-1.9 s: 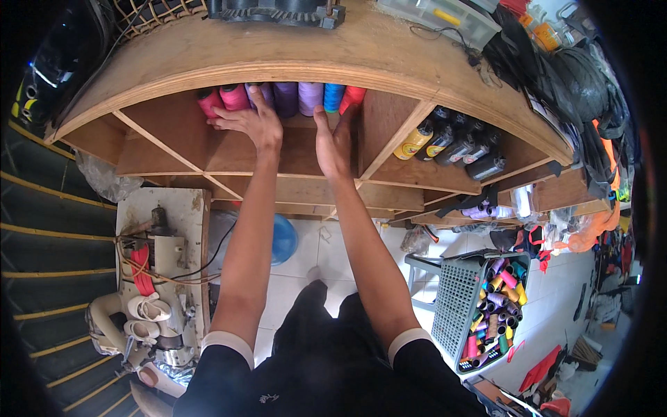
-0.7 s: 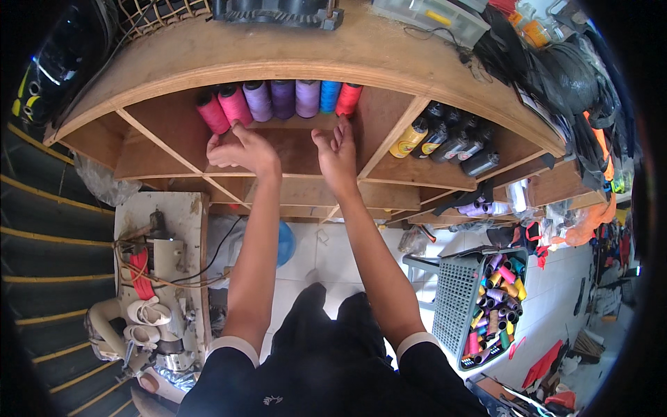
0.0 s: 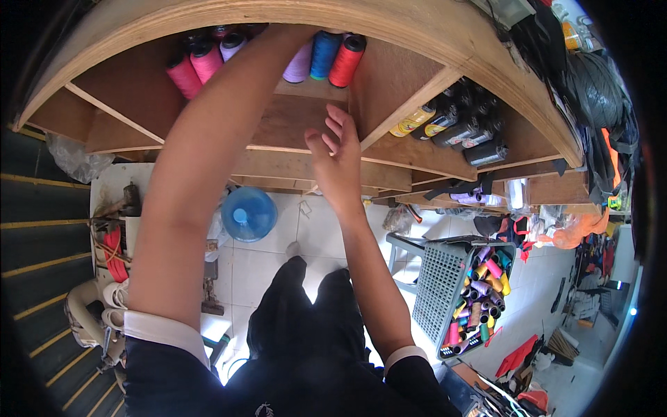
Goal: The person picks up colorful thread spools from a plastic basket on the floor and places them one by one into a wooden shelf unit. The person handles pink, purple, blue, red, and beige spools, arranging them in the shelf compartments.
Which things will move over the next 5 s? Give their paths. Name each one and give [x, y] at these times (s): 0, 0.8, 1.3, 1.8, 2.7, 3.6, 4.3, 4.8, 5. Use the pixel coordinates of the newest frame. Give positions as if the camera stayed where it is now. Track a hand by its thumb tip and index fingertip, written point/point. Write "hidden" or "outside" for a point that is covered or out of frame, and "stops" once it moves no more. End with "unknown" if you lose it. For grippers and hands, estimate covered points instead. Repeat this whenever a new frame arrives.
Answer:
left hand: [332, 21]/[328, 20] [317, 24]/[313, 21] [318, 27]/[315, 22] [314, 28]/[311, 22] [308, 27]/[305, 17] [234, 145]/[240, 141] [360, 264]/[368, 239] [398, 236]/[418, 244] [449, 262]/[458, 277]
right hand: [309, 133]/[332, 107] [302, 98]/[347, 70] [307, 92]/[346, 63] [303, 96]/[350, 70] [296, 95]/[348, 69] [283, 169]/[283, 148] [393, 236]/[357, 226] [396, 257]/[400, 234] [402, 266]/[401, 257]

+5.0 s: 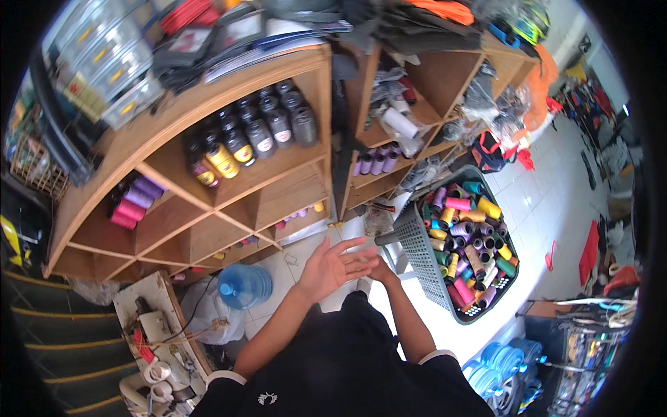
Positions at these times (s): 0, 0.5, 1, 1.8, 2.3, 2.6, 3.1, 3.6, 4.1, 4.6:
beige thread spool: hidden [429, 242] [429, 242] [429, 242] [429, 242] [429, 242] [443, 239] [452, 215] [439, 209] [418, 213]
dark green thread spool: hidden [437, 254] [438, 253] [452, 246] [457, 252] [452, 240] hidden hidden hidden hidden
left hand: [322, 237]/[361, 242] [294, 325]/[289, 327] [311, 278]/[306, 282] [305, 301]/[301, 299] [388, 258]/[386, 255] [381, 267]/[376, 263] [369, 264]/[366, 261] [444, 230]/[444, 214] [433, 226]/[428, 210] [419, 227]/[413, 213]
right hand: [354, 261]/[354, 253] [427, 282]/[424, 288] [435, 262]/[445, 254] [455, 258]/[447, 256] [454, 266]/[454, 263] [437, 260]/[445, 249] [442, 251]/[449, 243] [454, 245]/[467, 224] [456, 219]/[456, 219] [461, 229]/[465, 217]

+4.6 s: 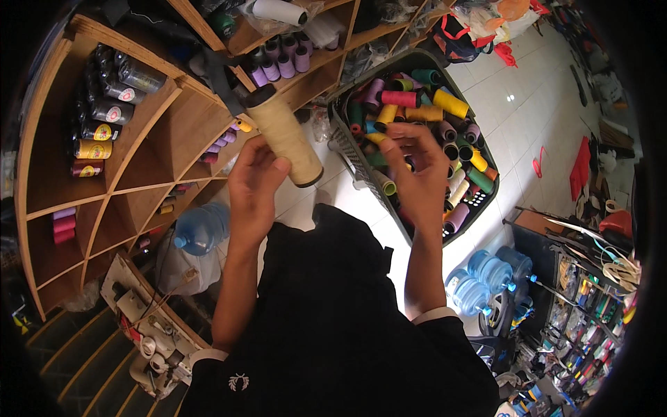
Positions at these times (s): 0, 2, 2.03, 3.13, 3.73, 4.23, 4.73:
beige thread spool: [283, 137] [298, 163] [299, 164] [288, 148] [264, 152] [270, 156] [274, 159]
left hand: [286, 160]/[282, 136] [311, 189]/[293, 150] [310, 190]/[292, 151] [308, 180]/[270, 150] [291, 179]/[244, 147] [277, 181]/[258, 149] [254, 166]/[283, 142]
right hand: [381, 147]/[388, 127] [323, 162]/[328, 162] [327, 162]/[331, 162] [303, 172]/[309, 134] [332, 178]/[340, 175] [328, 175]/[336, 175] [303, 179]/[314, 176]

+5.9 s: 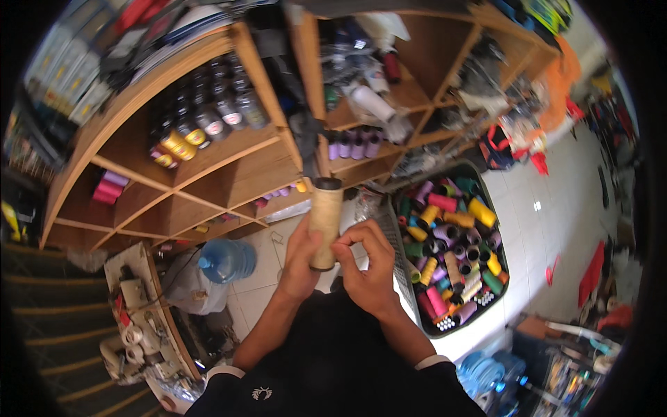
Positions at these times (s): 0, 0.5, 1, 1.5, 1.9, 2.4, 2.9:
beige thread spool: [325, 222] [215, 244] [148, 231] [146, 160] [157, 146] stops
left hand: [316, 232]/[330, 206] [209, 258]/[219, 229] [161, 239]/[147, 231] [156, 171]/[149, 162] [164, 159]/[156, 151] [169, 158]/[162, 155] [169, 157]/[165, 157]
right hand: [334, 245]/[340, 240] [231, 250]/[234, 243] [163, 258]/[155, 233] [133, 192]/[158, 165] [135, 176]/[164, 152] [138, 177]/[168, 152] [141, 175]/[168, 154]

